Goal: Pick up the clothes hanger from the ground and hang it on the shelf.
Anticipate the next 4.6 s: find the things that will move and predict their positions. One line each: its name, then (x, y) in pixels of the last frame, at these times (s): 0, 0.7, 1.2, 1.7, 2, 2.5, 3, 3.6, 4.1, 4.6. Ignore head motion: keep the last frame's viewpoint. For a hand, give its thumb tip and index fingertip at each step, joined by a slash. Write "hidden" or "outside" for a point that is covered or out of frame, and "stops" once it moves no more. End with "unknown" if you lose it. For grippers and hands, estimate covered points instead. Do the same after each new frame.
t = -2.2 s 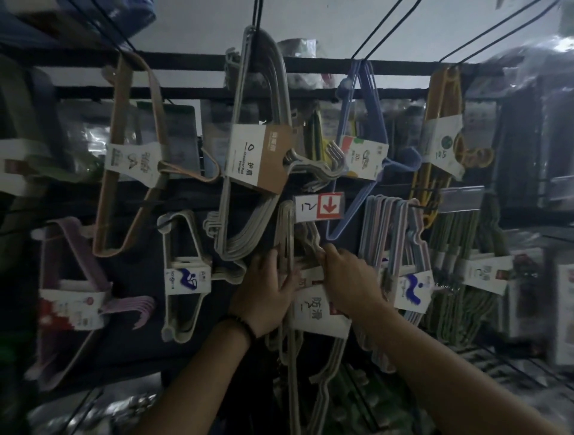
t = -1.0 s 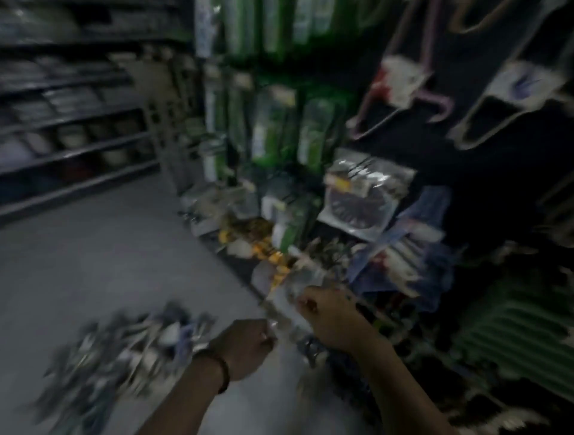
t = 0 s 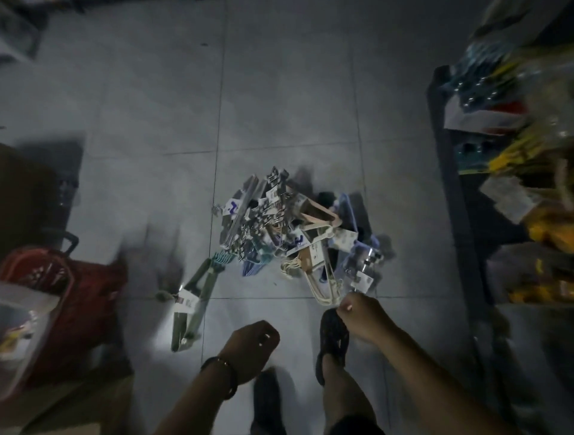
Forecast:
gray hanger bundle with red and white label: hidden (280, 227) (272, 222) (280, 234) (275, 236) (283, 242) (292, 244) (286, 249) (279, 248) (287, 241)
pink and blue hanger bundle with blue logo: (236, 209) (236, 209) (236, 209) (236, 209) (236, 209) (236, 209) (236, 209) (236, 209) (229, 254) (219, 262)
bunch of metal clip hangers: (256, 224) (254, 227) (251, 223) (256, 237) (253, 246) (254, 247) (255, 251) (252, 258) (245, 256) (222, 290)
left hand: (274, 337)/(277, 338) (259, 250)/(261, 245) (249, 245)/(250, 242) (263, 266)/(251, 252) (259, 267)/(250, 255) (268, 261)/(266, 250) (272, 264)/(269, 256) (265, 271)/(265, 265) (252, 259)/(253, 259) (207, 285)/(209, 297)
right hand: (338, 308)/(343, 320) (276, 239)/(288, 239) (267, 233)/(270, 233) (279, 251)/(279, 251) (275, 257)/(278, 253) (279, 270)/(285, 263) (293, 274)/(296, 274) (282, 276)/(286, 275) (271, 282)/(279, 275) (289, 275)/(293, 272)

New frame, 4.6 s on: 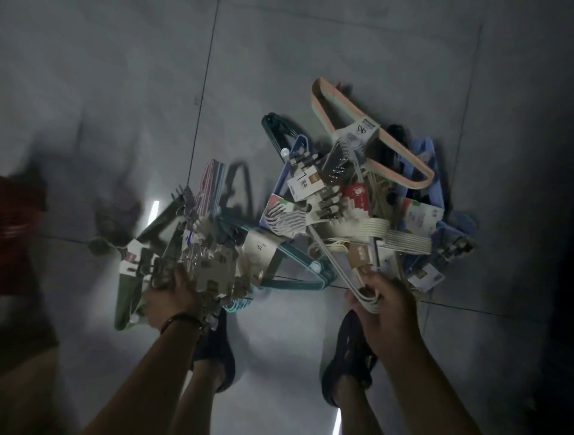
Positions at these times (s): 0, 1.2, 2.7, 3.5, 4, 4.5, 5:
gray hanger bundle with red and white label: (345, 211) (332, 223) (308, 211) (290, 202) (259, 227) (252, 229) (260, 237)
cream hanger bundle with blue logo: (377, 235) (377, 235) (351, 216) (404, 212) (280, 214) (269, 218) (284, 205)
pink and blue hanger bundle with blue logo: (202, 220) (192, 209) stops
metal clip hanger pack with white label: (307, 182) (276, 207) (225, 204) stops
left hand: (174, 262)/(178, 277) (273, 248)/(274, 232) (310, 256)/(310, 243) (283, 241)/(277, 254) (250, 256)/(283, 260) (284, 242)/(268, 246) (234, 237)/(256, 259)
right hand: (342, 282)/(347, 275) (356, 292)/(355, 284) (360, 229)/(364, 181) (411, 222)/(417, 223) (269, 261)/(266, 225) (277, 262)/(284, 249) (323, 243)/(330, 219)

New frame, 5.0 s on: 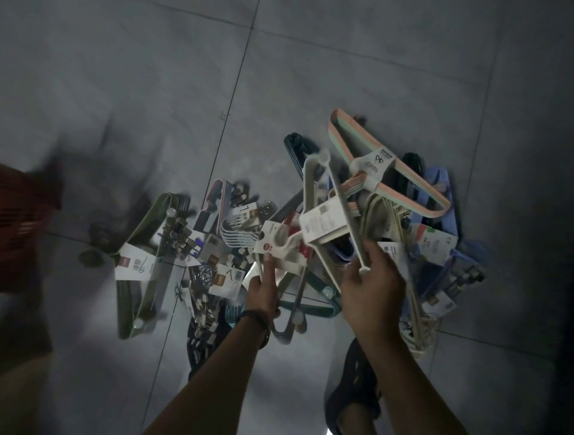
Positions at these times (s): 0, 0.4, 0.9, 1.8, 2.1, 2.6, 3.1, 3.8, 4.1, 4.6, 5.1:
gray hanger bundle with red and white label: (283, 251) (273, 258) (259, 252) hidden hidden hidden hidden hidden hidden hidden hidden
cream hanger bundle with blue logo: (326, 220) (289, 240) (286, 231) hidden hidden hidden hidden hidden hidden hidden hidden
left hand: (262, 249)/(274, 273) (281, 256)/(298, 275) (261, 257)/(261, 263) unknown
right hand: (352, 261)/(359, 238) (291, 295)/(286, 268) (308, 260)/(307, 266) unknown

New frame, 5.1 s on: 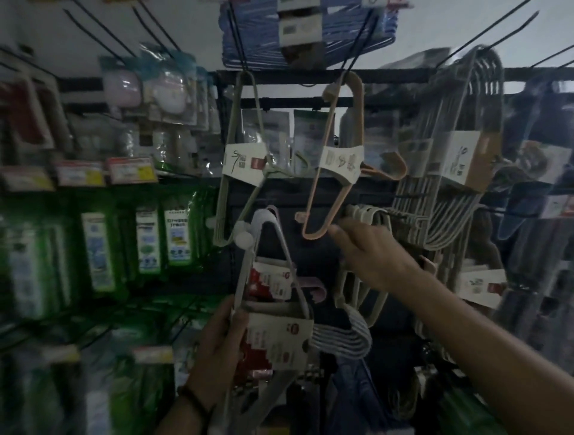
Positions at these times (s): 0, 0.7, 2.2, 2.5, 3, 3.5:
gray hanger bundle with red and white label: (272, 341) (269, 294) hidden hidden hidden hidden
left hand: (243, 306)/(252, 293) (257, 263)/(244, 261) unknown
right hand: (333, 226)/(338, 240) (286, 253)/(289, 219) unknown

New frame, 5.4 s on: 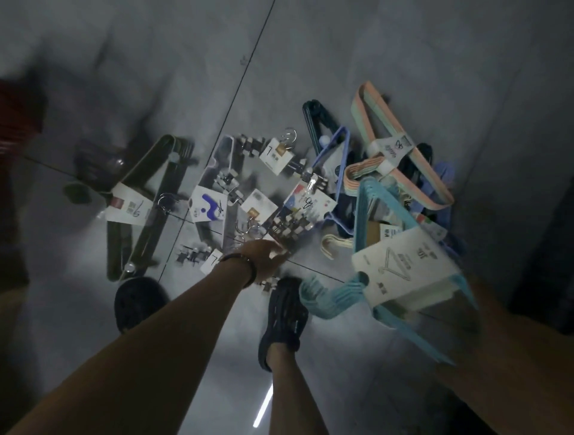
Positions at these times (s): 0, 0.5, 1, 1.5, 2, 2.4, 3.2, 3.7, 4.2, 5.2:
turquoise hanger bundle: hidden (200, 192) (119, 195) (130, 200) (111, 198) (51, 205) hidden hidden hidden hidden
olive green hanger bundle: (133, 205) (133, 205) (115, 219) (128, 228) (110, 236) (55, 258) hidden hidden hidden hidden
bunch of metal clip hangers: (251, 224) (258, 224) (264, 223) (264, 223) (264, 223) (264, 223) hidden hidden hidden hidden
left hand: (289, 251)/(282, 250) (188, 218)/(195, 217) (85, 214)/(85, 200) (111, 235)/(115, 227) (82, 237)/(98, 229) (13, 255)/(15, 244) unknown

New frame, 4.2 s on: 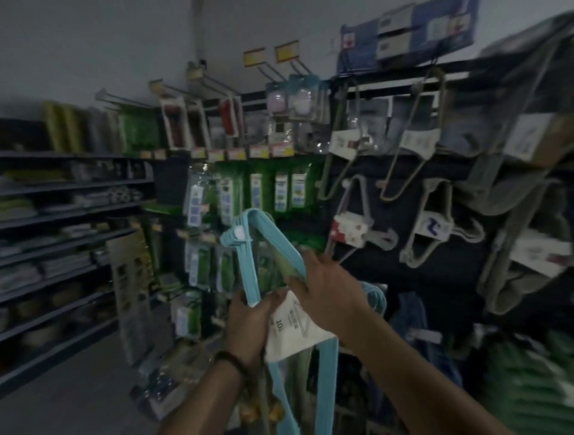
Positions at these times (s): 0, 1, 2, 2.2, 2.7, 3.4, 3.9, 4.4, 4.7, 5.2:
turquoise hanger bundle: (298, 323) (359, 244) (349, 183) (349, 183) (349, 183) (349, 183) (349, 183) (349, 183) (349, 183) hidden
olive green hanger bundle: (274, 368) (288, 250) (315, 180) (326, 164) (337, 134) (336, 126) (341, 141) (341, 142) (340, 142) hidden
left hand: (287, 292)/(277, 293) (288, 217)/(292, 228) (312, 143)/(317, 156) (317, 115)/(326, 133) (320, 101)/(325, 88) (318, 93)/(326, 72) (346, 147)/(346, 128) (349, 163)/(346, 144) (323, 165)/(327, 165) outside
right hand: (290, 275)/(303, 254) (371, 216)/(378, 206) (317, 135)/(338, 140) (329, 122)/(340, 116) (341, 88)/(344, 87) (341, 78)/(345, 69) (350, 111)/(354, 102) (353, 130)/(356, 131) (333, 118)/(338, 119) (172, 405)/(178, 399)

